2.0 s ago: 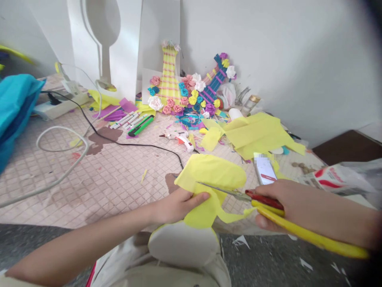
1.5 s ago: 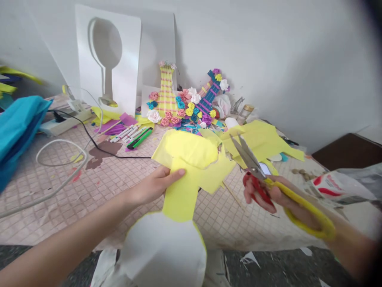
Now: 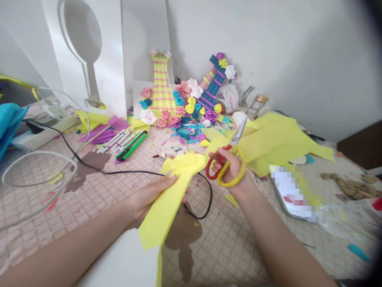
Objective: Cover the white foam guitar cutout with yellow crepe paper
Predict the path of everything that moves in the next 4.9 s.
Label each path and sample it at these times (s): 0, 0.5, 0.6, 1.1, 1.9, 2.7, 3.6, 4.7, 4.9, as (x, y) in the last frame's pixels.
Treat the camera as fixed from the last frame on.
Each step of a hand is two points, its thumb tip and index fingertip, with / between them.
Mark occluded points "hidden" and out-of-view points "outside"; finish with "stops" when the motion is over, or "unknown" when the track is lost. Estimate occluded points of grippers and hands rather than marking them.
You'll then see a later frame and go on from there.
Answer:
white foam guitar cutout with yellow crepe paper: (153, 236) (144, 237) (145, 238) (146, 240) (154, 236) (155, 240) (157, 203) (215, 220) (217, 225)
scissors with red and yellow handles: (230, 155) (217, 164) (219, 164) (226, 167) (228, 164) (217, 165) (211, 168) (245, 189) (250, 192)
left hand: (180, 179)/(183, 185) (176, 176)/(178, 183) (177, 177)/(179, 184) (180, 184)/(179, 188) (180, 183)/(179, 188) (180, 183)/(182, 188) (151, 153)/(153, 151) (140, 160)/(149, 164) (144, 157)/(149, 152)
right hand: (216, 148)/(217, 154) (202, 162)/(199, 169) (204, 162)/(201, 168) (211, 164)/(207, 174) (212, 164)/(211, 172) (206, 173)/(213, 178) (192, 176)/(201, 181) (230, 215)/(242, 201) (234, 216)/(248, 204)

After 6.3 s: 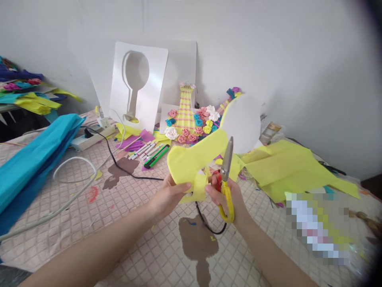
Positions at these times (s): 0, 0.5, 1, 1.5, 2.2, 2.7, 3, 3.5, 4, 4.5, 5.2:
white foam guitar cutout with yellow crepe paper: (218, 141) (238, 154) (236, 165) (228, 171) (247, 155) (198, 134) (192, 126) (173, 127) (165, 139) (142, 149) (136, 156)
scissors with red and yellow handles: (224, 185) (236, 192) (226, 199) (233, 186) (252, 186) (251, 182) (238, 194) (249, 185) (254, 197) (221, 199) (216, 193)
left hand: (192, 184)/(192, 167) (197, 190)/(198, 173) (200, 195)/(201, 182) (201, 196)/(201, 184) (197, 194)/(203, 184) (187, 176)/(188, 165) (189, 179)/(187, 168) (192, 179)/(188, 165) (191, 178)/(188, 167) (189, 179)/(189, 171) (191, 176)/(181, 159)
right hand: (204, 189)/(214, 186) (217, 193)/(225, 194) (212, 199)/(223, 193) (218, 186)/(226, 188) (228, 188)/(237, 196) (233, 186)/(230, 189) (215, 202)/(223, 198) (229, 189)/(231, 186) (229, 197)/(229, 197) (208, 202)/(215, 194) (210, 197)/(217, 191)

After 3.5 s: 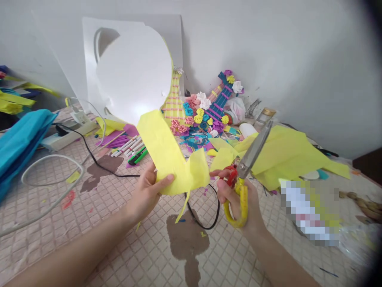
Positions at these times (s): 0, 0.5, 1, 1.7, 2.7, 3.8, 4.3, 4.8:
white foam guitar cutout with yellow crepe paper: (149, 116) (141, 132) (107, 145) (102, 154) (100, 156) (102, 157) (107, 157) (109, 152)
scissors with red and yellow handles: (239, 177) (244, 191) (210, 193) (206, 186) stops
left hand: (175, 175)/(172, 159) (174, 174)/(172, 161) (170, 175)/(171, 166) (173, 172)/(164, 153) (173, 175)/(164, 158) stops
right hand: (217, 183)/(220, 179) (217, 192)/(218, 192) (196, 197)/(204, 188) (199, 192)/(208, 185) (200, 190)/(211, 183) (198, 188)/(209, 183) (200, 185)/(209, 181) (201, 186)/(209, 181)

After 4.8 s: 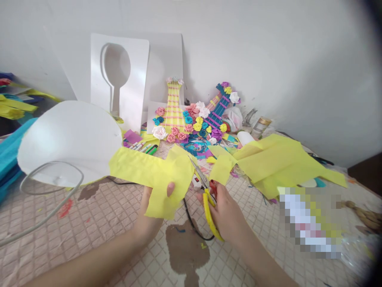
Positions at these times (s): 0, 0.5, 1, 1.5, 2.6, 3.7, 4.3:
white foam guitar cutout with yellow crepe paper: (112, 160) (117, 145) (120, 148) (121, 147) (137, 128) (154, 136) (159, 142)
scissors with red and yellow handles: (207, 193) (208, 192) (209, 194) (208, 193) (215, 195) (217, 199) (217, 201)
left hand: (173, 182)/(165, 168) (170, 179)/(164, 163) (174, 179)/(169, 172) (174, 179)/(169, 168) (164, 181)/(163, 161) (156, 187)/(163, 164) (159, 189)/(168, 174)
right hand: (201, 194)/(209, 189) (202, 194)/(209, 190) (200, 195)/(207, 195) (201, 195)/(206, 197) (212, 199)/(216, 199) (214, 204)/(217, 195) (212, 207)/(219, 196)

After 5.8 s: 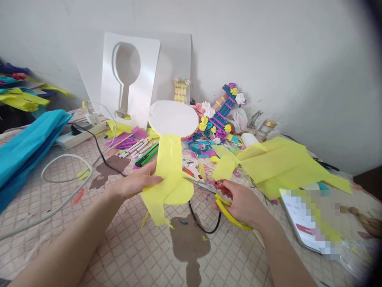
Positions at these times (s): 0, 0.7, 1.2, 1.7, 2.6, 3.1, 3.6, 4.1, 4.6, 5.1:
white foam guitar cutout with yellow crepe paper: (170, 145) (116, 113) (121, 115) (124, 113) (130, 114) (132, 115) (133, 115) (134, 115) (136, 117) (139, 117)
scissors with red and yellow handles: (218, 195) (205, 207) (207, 217) stops
left hand: (166, 182)/(174, 163) (153, 155)/(150, 142) (153, 153)/(150, 142) (154, 154)/(151, 143) (156, 158)/(155, 145) (157, 157)/(153, 149) (158, 159)/(156, 149) (158, 160)/(156, 149) (161, 161)/(158, 152) (162, 161)/(158, 152)
right hand: (215, 201)/(220, 193) (202, 209)/(207, 209) (296, 200)/(286, 193) (306, 202)/(299, 187) (302, 197)/(298, 185) (329, 208)/(319, 195) (312, 201)/(302, 190) (324, 203)/(316, 190) (325, 209)/(317, 194) (319, 211)/(313, 196)

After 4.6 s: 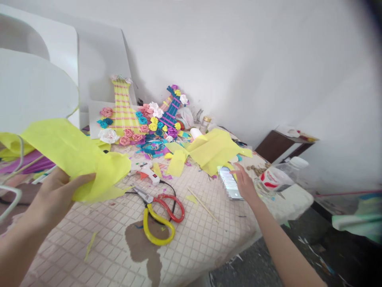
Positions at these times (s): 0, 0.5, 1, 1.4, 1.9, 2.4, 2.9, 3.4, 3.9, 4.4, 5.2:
white foam guitar cutout with yellow crepe paper: (45, 128) (50, 127) (48, 126) (48, 126) (49, 126) (51, 127) (50, 127) (72, 134) (111, 145) (124, 152) (133, 154)
left hand: (99, 173)/(95, 164) (101, 174)/(97, 165) (97, 171)/(95, 165) (97, 173)/(96, 165) (99, 174)/(96, 167) (101, 174)/(99, 163) (102, 175)/(99, 162) (116, 181)/(112, 168) (127, 193)/(130, 177) (134, 200)/(137, 183) (135, 207)/(140, 187)
right hand: (237, 172)/(234, 164) (234, 174)/(232, 166) (239, 175)/(237, 167) (238, 176)/(237, 168) (249, 186)/(246, 177) (247, 196)/(242, 189) (246, 192)/(241, 184) (185, 173)/(182, 172) (147, 182)/(146, 180) (150, 189)/(150, 190) (171, 165)/(172, 171)

